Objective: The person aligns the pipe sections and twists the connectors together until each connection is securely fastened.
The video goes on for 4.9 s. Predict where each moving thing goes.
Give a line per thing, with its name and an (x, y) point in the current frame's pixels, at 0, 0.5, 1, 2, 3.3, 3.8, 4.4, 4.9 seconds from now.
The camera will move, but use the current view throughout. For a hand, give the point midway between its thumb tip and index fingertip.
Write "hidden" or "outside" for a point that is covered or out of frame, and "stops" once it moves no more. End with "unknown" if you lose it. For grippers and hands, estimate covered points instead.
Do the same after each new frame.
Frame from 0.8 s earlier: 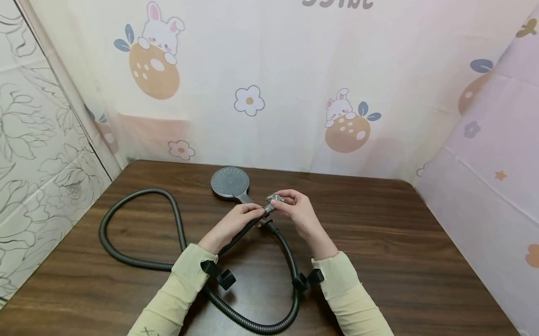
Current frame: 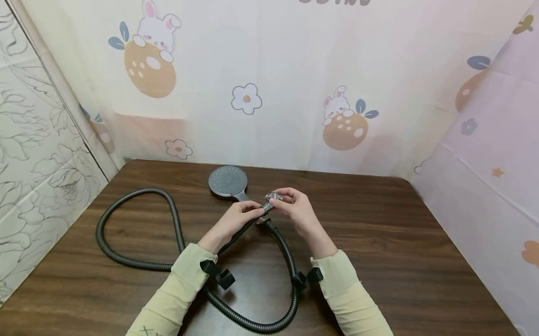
chrome valve connector: (273, 198) (271, 198) (270, 199) (272, 202) (282, 221) (286, 226) (290, 232) (291, 237)
left hand: (273, 211) (272, 213) (272, 211) (272, 213) (270, 234) (273, 240) (273, 244) (274, 246)
right hand: (280, 197) (279, 198) (278, 199) (280, 199) (290, 215) (295, 220) (299, 226) (301, 231)

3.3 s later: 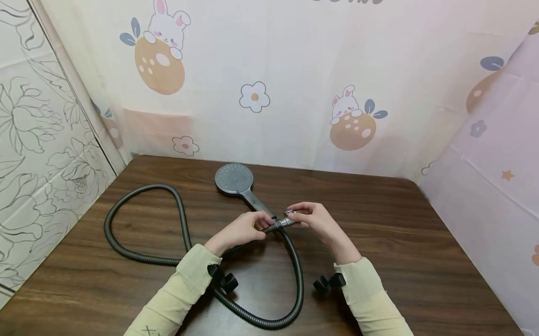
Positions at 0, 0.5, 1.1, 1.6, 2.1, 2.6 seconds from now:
chrome valve connector: (289, 219) (292, 225) (297, 231) (297, 236) (298, 237) (299, 242)
left hand: (277, 232) (279, 239) (279, 242) (280, 244) (280, 247) (280, 251)
right hand: (297, 214) (301, 219) (305, 225) (307, 230) (307, 231) (308, 236)

